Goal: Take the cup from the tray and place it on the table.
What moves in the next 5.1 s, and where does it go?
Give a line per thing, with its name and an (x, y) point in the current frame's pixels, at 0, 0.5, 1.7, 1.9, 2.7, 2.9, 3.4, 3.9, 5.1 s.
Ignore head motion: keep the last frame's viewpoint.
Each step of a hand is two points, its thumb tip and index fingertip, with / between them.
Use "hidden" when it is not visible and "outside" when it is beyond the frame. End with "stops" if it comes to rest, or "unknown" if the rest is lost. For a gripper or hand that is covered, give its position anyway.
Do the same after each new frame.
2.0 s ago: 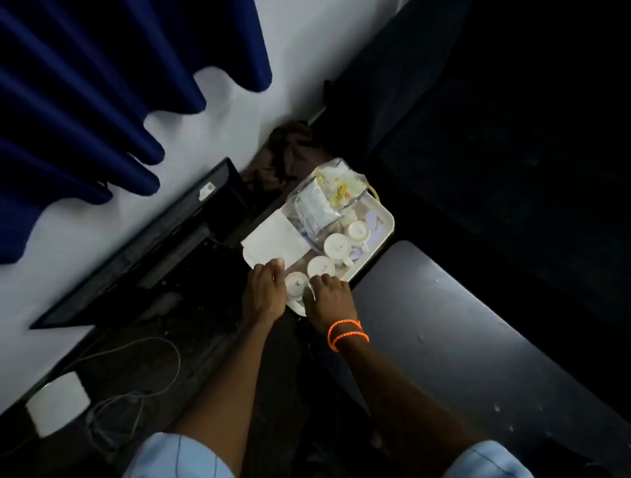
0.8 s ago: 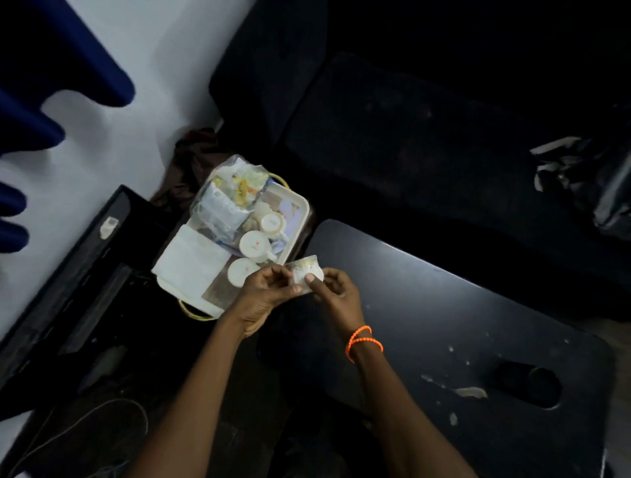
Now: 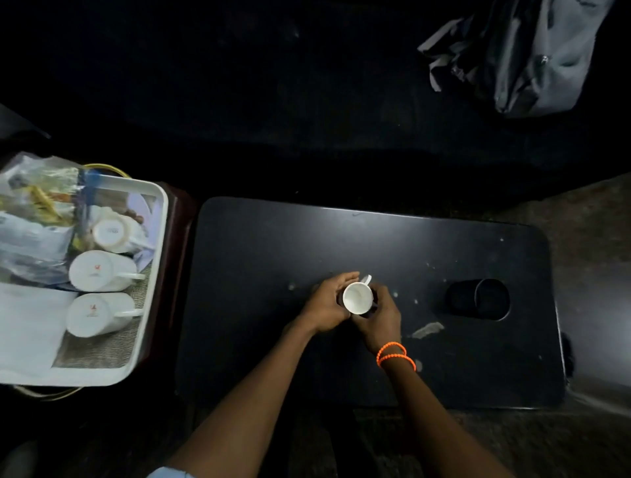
plain white mug: (99, 313) (99, 313) (87, 322) (129, 308) (309, 291) (315, 293) stops
plain white mug: (101, 271) (101, 271) (101, 271) (101, 271) (101, 271) (101, 271) (101, 271) (97, 277) (287, 318)
left hand: (342, 317)/(351, 279) (271, 314)/(263, 284) (73, 329)/(81, 315) (115, 314)/(123, 288) (319, 313)/(297, 293) (323, 313)/(302, 296) (141, 290)/(129, 289) (63, 256)/(83, 270) (298, 325)/(279, 302)
right hand: (349, 316)/(362, 293) (333, 343)/(345, 355) (85, 313)/(116, 312) (138, 326)/(149, 296) (320, 309)/(316, 280) (325, 315)/(321, 280) (211, 300)/(207, 266) (107, 299)/(114, 257) (300, 331)/(292, 323)

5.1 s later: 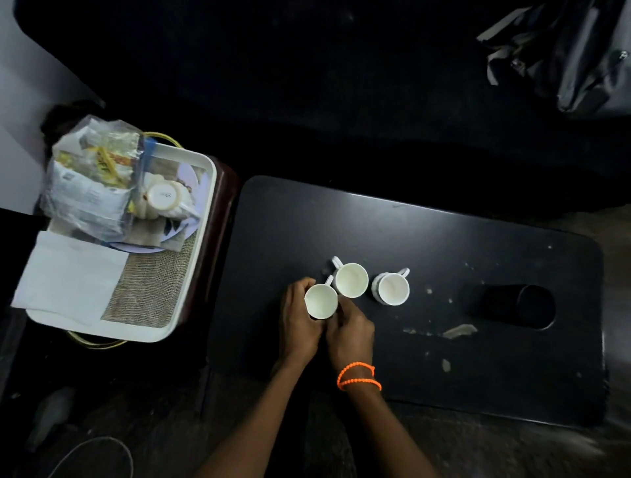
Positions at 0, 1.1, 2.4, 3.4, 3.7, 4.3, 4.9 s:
white textured cup: (391, 288) (391, 288) (391, 288) (395, 285) (399, 295) (406, 302) (413, 371)
white textured cup: (169, 198) (164, 200) (365, 321) (358, 312) stops
left hand: (330, 309)/(314, 284) (129, 194)/(160, 199) (342, 343)/(360, 305) (414, 332)/(381, 309) (410, 325)/(390, 286) (400, 325)/(398, 283) (402, 400)/(419, 355)
right hand: (333, 314)/(326, 306) (168, 201)/(177, 184) (347, 326)/(372, 320) (410, 281)/(402, 273) (419, 303)/(410, 284) (432, 293)/(413, 291) (438, 364)/(419, 357)

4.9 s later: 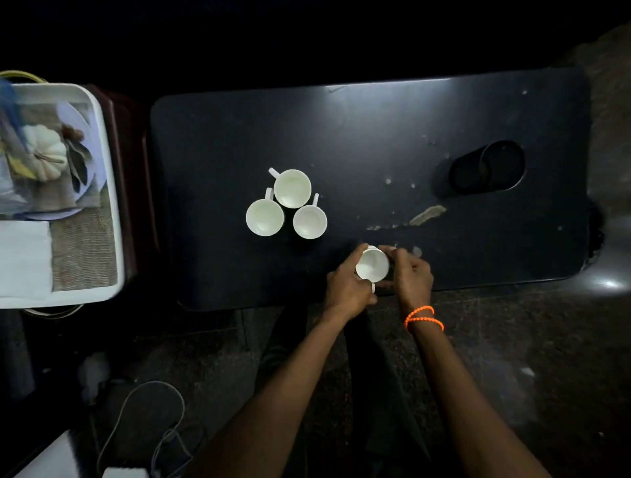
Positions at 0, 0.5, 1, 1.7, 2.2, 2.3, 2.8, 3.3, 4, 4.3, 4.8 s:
plain white mug: (292, 188) (292, 188) (292, 188) (292, 188) (292, 188) (292, 188) (292, 188) (292, 188) (311, 186) (352, 189) (356, 188)
white textured cup: (310, 222) (310, 222) (306, 222) (302, 243) (290, 279) (289, 280) (288, 273) stops
left hand: (366, 294)/(376, 248) (334, 273)/(333, 252) (315, 242)/(311, 225) (290, 259)/(286, 242) (287, 298)/(291, 264) (288, 299)/(292, 265) (289, 292)/(288, 259) (275, 227)/(277, 211) (309, 205)/(305, 169) (348, 221)/(350, 171) (317, 214)/(314, 182)
right hand: (396, 252)/(378, 251) (392, 237)/(386, 226) (315, 216)/(310, 202) (313, 244)/(313, 238) (299, 291)/(299, 273) (298, 294)/(298, 273) (299, 286)/(302, 264) (317, 209)/(323, 192) (320, 163)/(302, 167) (373, 167)/(353, 170) (388, 173)/(381, 167)

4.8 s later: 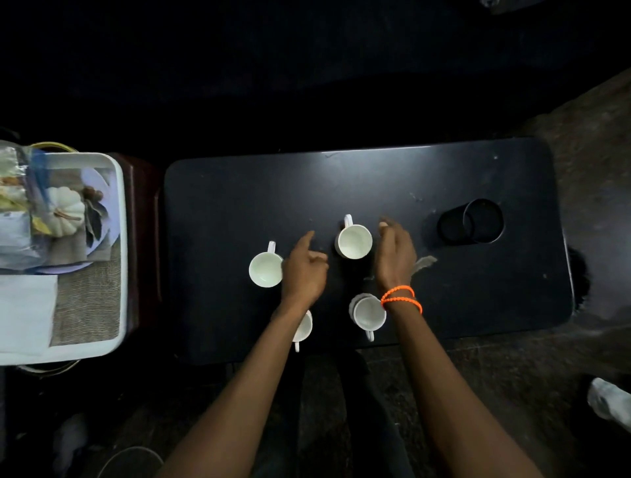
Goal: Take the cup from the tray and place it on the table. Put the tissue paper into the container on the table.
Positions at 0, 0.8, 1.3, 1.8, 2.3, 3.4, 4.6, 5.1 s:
plain white mug: (266, 269) (268, 267) (289, 240) stops
white tissue paper: (27, 313) (27, 313) (27, 313) (27, 313) (27, 313) (27, 313) (0, 311) (20, 271)
left hand: (317, 266)/(314, 236) (240, 240)/(264, 251) (262, 215)/(283, 230) (299, 286)/(274, 275) (318, 331)/(293, 302) (1, 328)/outside (23, 338)/(24, 323) outside/(1, 285)
right hand: (382, 228)/(375, 223) (281, 261)/(269, 256) (297, 229)/(289, 225) (349, 265)/(360, 252) (342, 316)/(370, 292) (43, 314)/(49, 290) (6, 313)/(19, 296) (41, 279)/(42, 272)

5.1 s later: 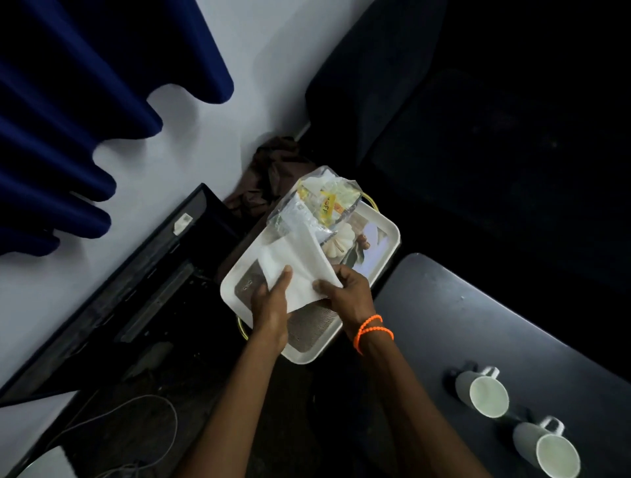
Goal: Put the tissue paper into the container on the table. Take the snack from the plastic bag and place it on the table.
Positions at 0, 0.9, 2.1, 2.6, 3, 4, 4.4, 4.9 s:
white tissue paper: (298, 264) outside outside outside outside outside stops
left hand: (290, 270)/(288, 268) outside outside outside outside outside (439, 296)/(427, 286) (281, 227)/(287, 247)
right hand: (317, 287)/(319, 281) outside outside outside outside outside (492, 309)/(492, 305) (325, 210)/(347, 215)

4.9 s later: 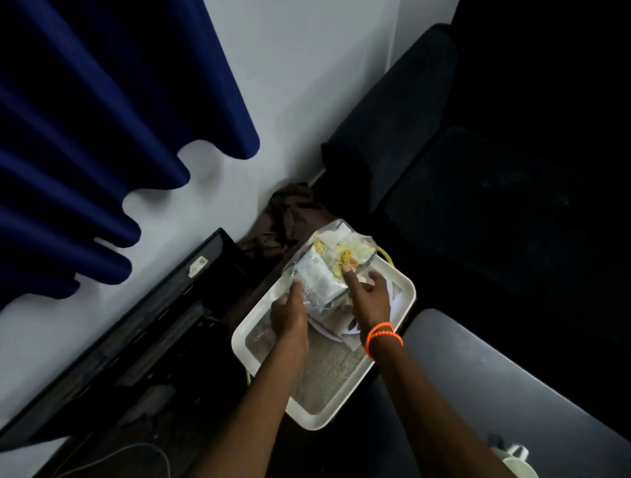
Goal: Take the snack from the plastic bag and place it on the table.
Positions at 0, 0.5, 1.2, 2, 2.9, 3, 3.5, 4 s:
clear plastic zip bag: (329, 264) (340, 269) (392, 351) (456, 427) (472, 423) (471, 421) (432, 437) (446, 435)
yellow snack packet: hidden hidden (425, 357) (465, 426) (457, 414) (476, 426) (500, 372) (489, 391)
brown and red snack packet: hidden hidden hidden (456, 384) (436, 389) (433, 389) (420, 393) (433, 391)
left hand: (297, 280)/(302, 299) (321, 280)/(319, 282) (354, 316)/(379, 328) (431, 385)/(440, 396) (402, 385)/(418, 399) (401, 383)/(414, 397) (393, 384)/(382, 413) (417, 393)/(409, 418)
right hand: (342, 267)/(363, 270) (364, 271)/(356, 278) (433, 356)/(414, 340) (486, 439)/(490, 452) (450, 424)/(453, 405) (467, 433)/(476, 394) (503, 383)/(520, 371) (434, 425)/(425, 420)

